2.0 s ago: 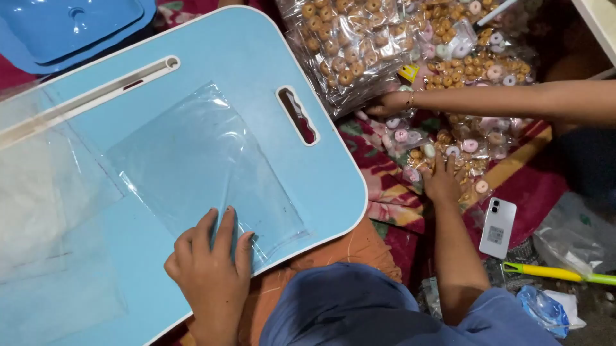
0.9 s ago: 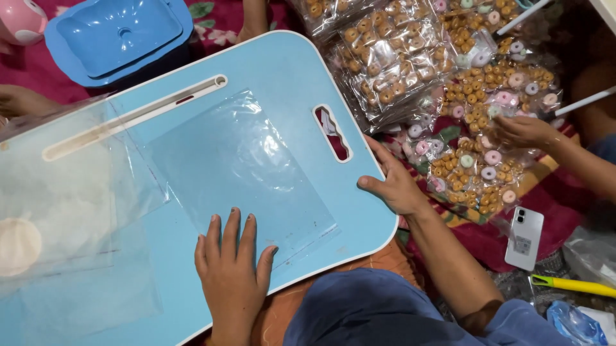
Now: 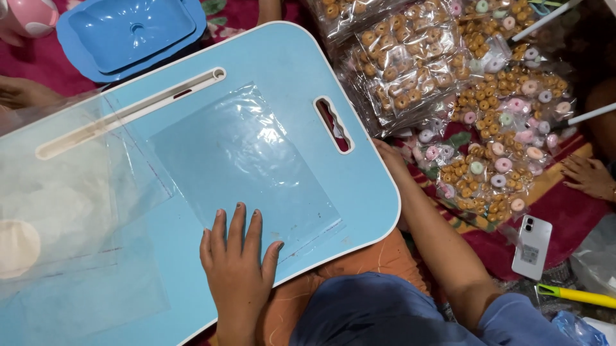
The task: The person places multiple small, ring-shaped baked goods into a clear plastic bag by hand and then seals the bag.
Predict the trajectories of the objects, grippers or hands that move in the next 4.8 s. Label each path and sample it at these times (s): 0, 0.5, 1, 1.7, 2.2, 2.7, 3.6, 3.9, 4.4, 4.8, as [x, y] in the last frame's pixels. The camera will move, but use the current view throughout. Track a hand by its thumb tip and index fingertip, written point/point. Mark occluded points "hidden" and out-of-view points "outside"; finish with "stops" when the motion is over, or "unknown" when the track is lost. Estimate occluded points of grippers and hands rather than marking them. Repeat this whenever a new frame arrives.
stack of filled cookie bags: [406, 63] [406, 63] [410, 66] [480, 86] [490, 116] [490, 116] [551, 104] [535, 118] stops
right hand: [372, 149]/[368, 140] [365, 139]/[363, 146] [383, 143]/[370, 138] [504, 138]/[494, 125] [544, 187]/[553, 197] [440, 136]/[452, 122] [530, 135]/[539, 138] [478, 179]/[510, 175] [429, 179]/[441, 160] [444, 142]/[458, 127]

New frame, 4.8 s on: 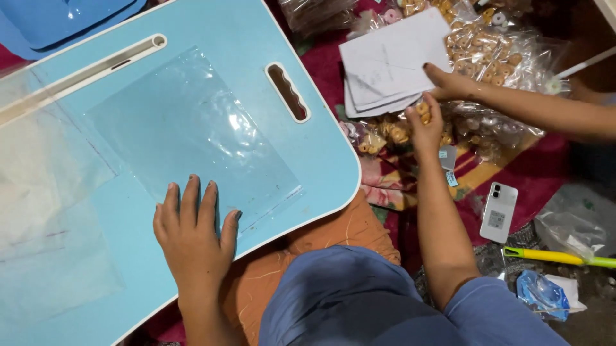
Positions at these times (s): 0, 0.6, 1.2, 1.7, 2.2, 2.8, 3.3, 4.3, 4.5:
left hand: [233, 210]/[213, 186] [235, 210]/[213, 185] [235, 210]/[213, 186] [235, 212]/[213, 187] [236, 211]/[214, 187] [241, 211]/[216, 188] [222, 225]/[202, 196] stops
right hand: [409, 108]/[423, 93] [373, 151]/[383, 137] [401, 136]/[413, 112] [587, 47]/[590, 54] [395, 146]/[395, 144] [375, 134]/[381, 111] [415, 125]/[414, 115] [364, 123]/[368, 87] [369, 123]/[371, 91]

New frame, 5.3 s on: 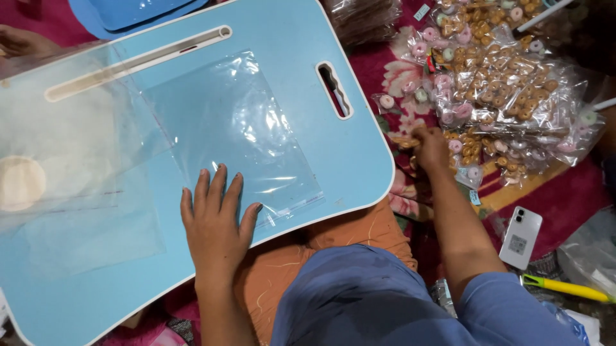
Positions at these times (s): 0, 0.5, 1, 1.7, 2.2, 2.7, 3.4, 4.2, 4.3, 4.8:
clear plastic bag: [235, 144] [235, 144] [235, 144] [235, 144] [235, 144] [235, 144] [235, 144] [217, 145] [206, 145] [193, 152]
small packet of ring cookies: hidden hidden [235, 94] [235, 94] [235, 94] [235, 94] [237, 88] [319, 123] [301, 156] [254, 184]
small packet of ring cookies: hidden hidden [275, 120] [275, 120] [275, 120] [275, 120] [275, 120] [275, 120] [275, 120] [285, 111]
small packet of ring cookies: hidden [359, 47] [329, 89] [313, 55] [394, 112] [332, 95] [251, 21] stops
left hand: [260, 201]/[240, 178] [258, 203]/[239, 176] [260, 204]/[241, 176] [260, 204]/[239, 176] [258, 205]/[238, 177] [260, 205]/[238, 177] [258, 215]/[234, 187] [256, 202]/[229, 177] [269, 207]/[242, 176] [249, 186]/[251, 169]
right hand: [419, 145]/[414, 136] [369, 78]/[354, 58] [349, 62]/[340, 42] [326, 63]/[317, 8] [410, 114]/[446, 56] [346, 98]/[345, 71] [252, 83]/[241, 75] [332, 121]/[332, 91] [314, 151]/[312, 121] [301, 126]/[292, 92]

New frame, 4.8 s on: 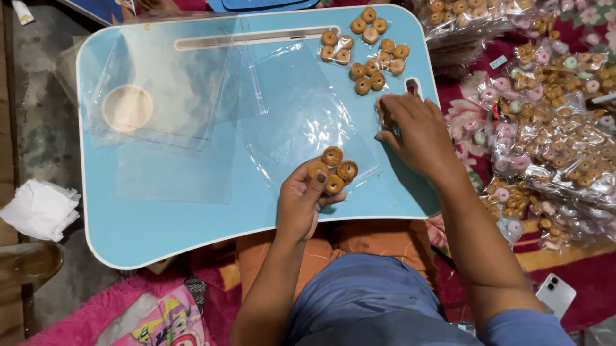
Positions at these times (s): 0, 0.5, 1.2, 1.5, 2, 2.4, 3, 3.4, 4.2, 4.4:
clear plastic bag: [306, 123] [306, 123] [306, 123] [306, 123] [306, 123] [306, 123] [301, 123] [276, 124] [270, 169] [267, 170]
small packet of ring cookies: [332, 170] [344, 171] [359, 194] [358, 196] [398, 132] [364, 214] [352, 225] [360, 240] [362, 258] [358, 274]
small packet of ring cookies: [387, 112] [405, 133] [368, 181] [365, 186] [367, 124] stops
left hand: [324, 172]/[325, 158] [340, 179]/[339, 158] [367, 202]/[362, 174] [362, 201]/[356, 170] [316, 199]/[316, 193] [317, 191]/[315, 189] [329, 200]/[319, 182] [261, 189]/[266, 187] [289, 207]/[283, 200] [289, 206]/[286, 202]
right hand: [378, 133]/[381, 100] [454, 127]/[419, 104] [364, 191]/[373, 159] [369, 194]/[370, 173] [401, 131]/[411, 127] [372, 203]/[365, 173] [355, 217]/[349, 196] [363, 235]/[355, 208] [369, 251]/[355, 222] [365, 269]/[351, 246]

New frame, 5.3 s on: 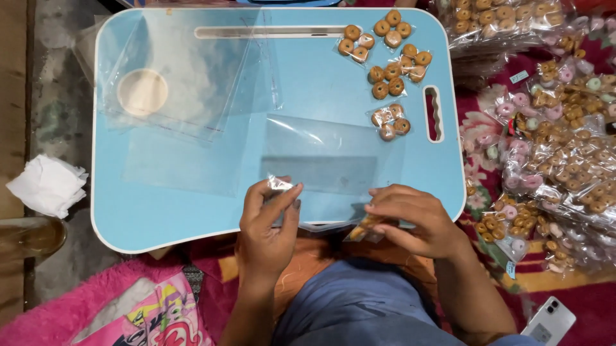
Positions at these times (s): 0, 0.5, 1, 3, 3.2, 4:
clear plastic bag: [322, 168] [329, 205] [353, 164] [321, 121] stops
small packet of ring cookies: [364, 229] [410, 242] [453, 221] [343, 194] stops
left hand: [295, 199]/[301, 186] [284, 221]/[296, 210] [300, 263]/[323, 270] [325, 193]/[321, 184] stops
right hand: [375, 225]/[366, 211] [419, 232]/[406, 210] [468, 215]/[481, 182] unknown

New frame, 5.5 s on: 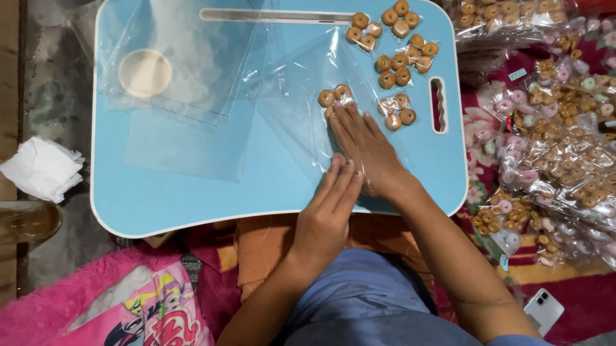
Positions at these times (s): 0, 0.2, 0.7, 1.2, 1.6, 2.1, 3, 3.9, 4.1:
clear plastic bag: [322, 111] [334, 136] [337, 166] [339, 173] [339, 171] [344, 147] [336, 138] [338, 134] [337, 132]
small packet of ring cookies: [336, 101] [338, 103] [335, 113] [338, 113] [338, 113] [339, 78] stops
small packet of ring cookies: [397, 111] [397, 111] [397, 111] [397, 111] [397, 111] [397, 111] [440, 200] [397, 243] [382, 235]
left hand: [348, 193]/[362, 173] [355, 219]/[374, 199] [374, 211]/[351, 170] [345, 169]/[316, 129] [347, 160]/[325, 129] [338, 134]/[324, 96] [343, 208]/[347, 203] [347, 219]/[355, 198] [344, 211]/[353, 197]
right hand: [339, 158]/[330, 116] [340, 157]/[334, 117] [334, 161]/[329, 125] [337, 189]/[345, 145] [337, 188]/[346, 144] [423, 145]/[412, 123] [452, 208]/[456, 207] [408, 245]/[412, 237] [399, 236]/[395, 228]

